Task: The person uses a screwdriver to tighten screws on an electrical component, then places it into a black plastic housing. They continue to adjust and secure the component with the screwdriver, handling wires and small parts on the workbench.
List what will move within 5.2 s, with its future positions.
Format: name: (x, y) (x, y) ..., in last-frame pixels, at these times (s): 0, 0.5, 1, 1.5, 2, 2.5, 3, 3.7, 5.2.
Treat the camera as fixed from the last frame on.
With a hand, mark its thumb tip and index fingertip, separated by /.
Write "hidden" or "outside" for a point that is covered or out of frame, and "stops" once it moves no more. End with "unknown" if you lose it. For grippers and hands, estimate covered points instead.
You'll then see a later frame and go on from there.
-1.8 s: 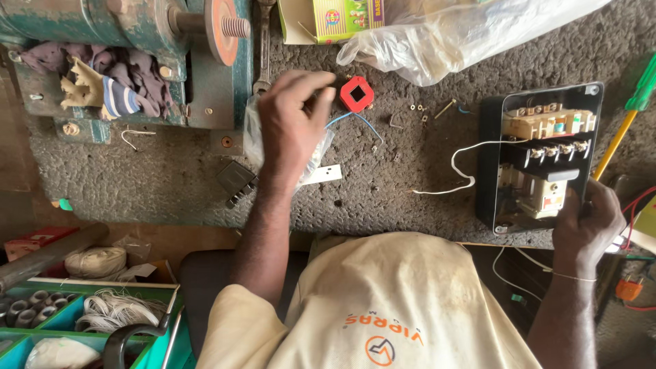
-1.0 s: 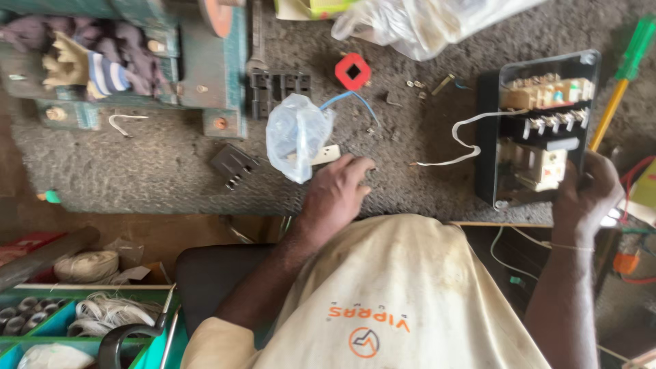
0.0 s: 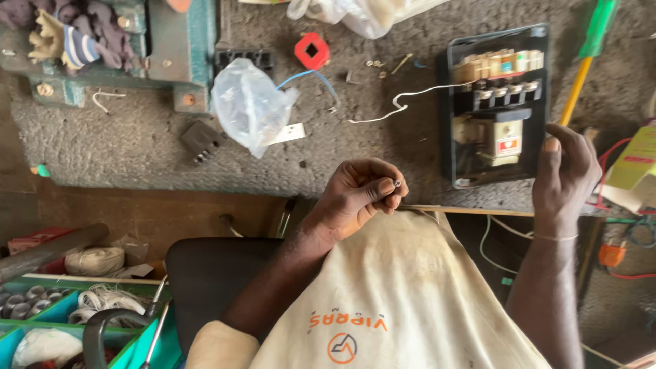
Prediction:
small metal screw: (398, 183) (512, 197) (538, 206) (535, 206) (552, 146) (530, 144) (520, 150) (524, 146) hidden
left hand: (386, 184)/(394, 178) (462, 198)/(463, 196) (470, 205)/(468, 200) (473, 207)/(469, 202) (418, 181)/(415, 170) (401, 169)/(399, 162) stops
right hand: (550, 145)/(552, 135) (486, 206)/(495, 194) (506, 217)/(518, 200) (508, 218)/(517, 204) (522, 147)/(525, 138) (519, 138)/(521, 130) (513, 141)/(516, 136) stops

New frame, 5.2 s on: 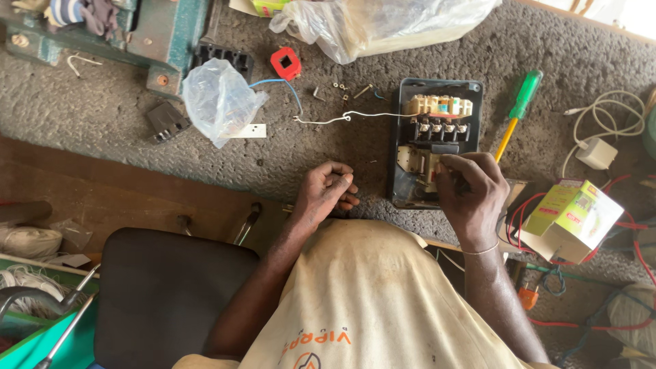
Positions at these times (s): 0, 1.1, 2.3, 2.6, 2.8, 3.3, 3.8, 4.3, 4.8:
green-handled long screwdriver: (512, 124) (512, 124) (516, 136) (632, 127) (612, 132) (581, 138) (572, 152) (584, 153) (588, 165)
left hand: (349, 177)/(351, 174) (347, 172)/(349, 172) (358, 172)/(360, 168) (453, 170)/(475, 138) (491, 162)/(501, 147) (484, 164)/(495, 150) (476, 167)/(489, 156) (482, 169)/(507, 159) (501, 182)/(488, 156)
right hand: (440, 165)/(445, 160) (434, 162)/(447, 160) (528, 88)/(578, 54) (643, 129)/outside (586, 130)/outside (559, 141)/outside (551, 150)/outside (572, 156)/outside (520, 163)/(547, 143)

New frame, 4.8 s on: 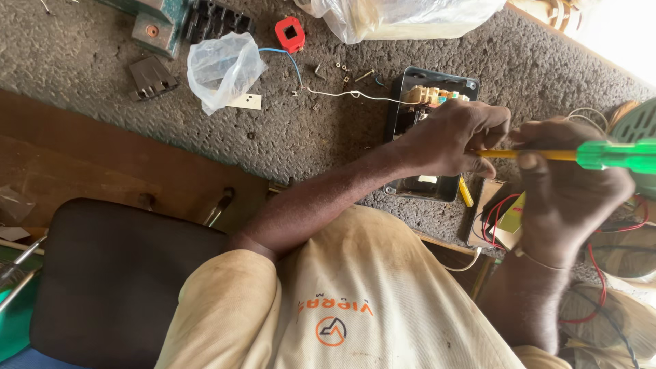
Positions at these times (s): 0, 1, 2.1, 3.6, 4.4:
green-handled long screwdriver: (579, 155) (551, 144) (589, 93) (503, 103) (503, 103)
metal contactor armature with red label: (427, 176) (427, 176) (427, 176) (536, 126) (532, 134)
left hand: (492, 172)/(482, 146) (483, 175)/(479, 145) (348, 152)/(343, 150) (300, 56)/(297, 26) (306, 56)/(292, 4)
right hand: (523, 148)/(548, 130) (491, 141)/(515, 129) (566, 127)/(568, 124) (518, 130)/(552, 110) (526, 158)/(566, 141)

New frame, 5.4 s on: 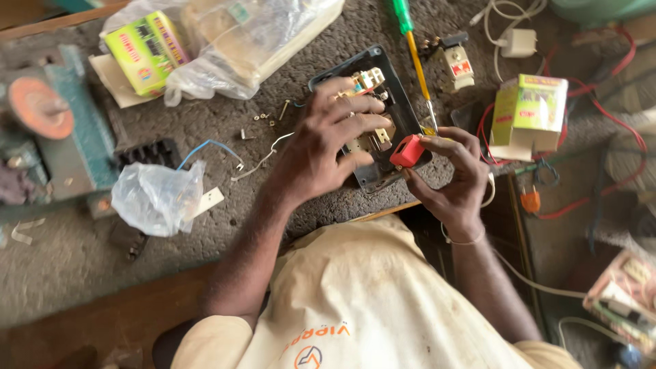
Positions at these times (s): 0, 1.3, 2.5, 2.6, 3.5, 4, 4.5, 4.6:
black plastic starter housing: (369, 118) (383, 127) (383, 124) (383, 124) (381, 123) (382, 123) (369, 120) (367, 117)
red square coil: (408, 152) (385, 159) (384, 159) (385, 159) (386, 157) (389, 156) (382, 152) (381, 147)
left hand: (371, 159)/(386, 125) (386, 140)/(380, 135) (394, 132)/(385, 136) (393, 131)/(384, 136) (395, 126)/(382, 136) (395, 128)/(381, 136) (366, 149)/(396, 127) (368, 160)/(385, 115)
right hand: (406, 171)/(422, 143) (376, 172)/(397, 163) (377, 176)/(398, 151) (378, 174)/(400, 153) (376, 171)/(400, 156) (381, 170)/(403, 155) (383, 168)/(402, 145) (394, 161)/(404, 127)

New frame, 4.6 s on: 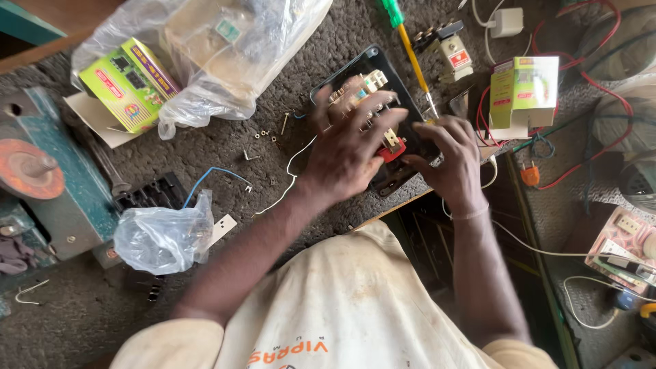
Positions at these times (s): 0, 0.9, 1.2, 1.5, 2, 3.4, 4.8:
black plastic starter housing: (373, 119) (391, 137) stops
small yellow screwdriver: (440, 129) (440, 129) (440, 129) (440, 129) (436, 136) (404, 185) (395, 181)
red square coil: (392, 150) (396, 154) (397, 156) (398, 157) (391, 156) (402, 161) (411, 164)
left hand: (376, 163)/(396, 118) (382, 166)/(379, 145) (383, 168)/(377, 147) (388, 165)/(384, 140) (373, 166)/(379, 136) (379, 166)/(381, 126) (368, 169)/(387, 123)
right hand: (403, 161)/(413, 126) (409, 152)/(392, 135) (410, 151)/(390, 135) (428, 142)/(414, 126) (448, 125)/(440, 120) (405, 189)/(404, 176) (389, 189)/(388, 170)

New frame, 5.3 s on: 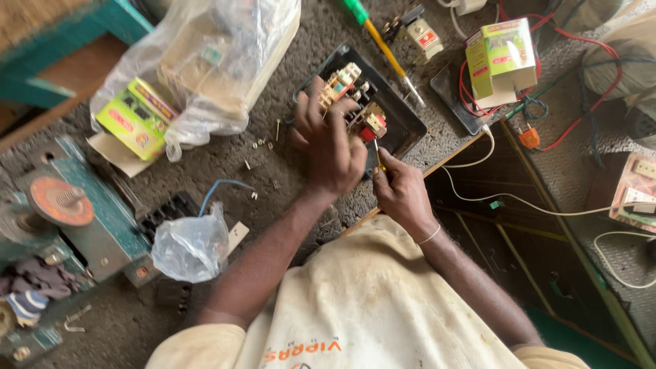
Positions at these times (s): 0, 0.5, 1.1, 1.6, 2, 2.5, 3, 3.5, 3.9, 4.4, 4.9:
black plastic starter housing: (362, 111) (377, 107) (379, 102) (375, 112) (375, 112) (375, 112) (383, 125) (377, 136) (376, 136) (375, 141) (380, 140)
small yellow screwdriver: (380, 161) (382, 158) (377, 153) (471, 97) (418, 80) (417, 101) (417, 101) hidden hidden hidden hidden
metal contactor armature with red label: (422, 35) (422, 35) (422, 35) (422, 35) (422, 35) (434, 40) (413, 140) (398, 144) (397, 145) (422, 132) (414, 143)
left hand: (349, 140)/(346, 102) (371, 78)/(326, 56) (370, 76)/(328, 53) (351, 118)/(329, 91) (378, 165)/(365, 149) (381, 173)/(363, 160) (374, 168)/(346, 144) (376, 169)/(350, 143) (376, 164)/(358, 141) (400, 150)/(374, 124) (404, 138)/(370, 119)
right hand: (377, 168)/(378, 143) (370, 165)/(370, 159) (359, 160)/(368, 155) (469, 107)/(467, 92) (414, 88)/(421, 73) (420, 52)/(433, 7) (400, 150)/(412, 97) (389, 152)/(397, 98) (386, 156)/(394, 101) (413, 137)/(416, 86) (420, 133)/(412, 96)

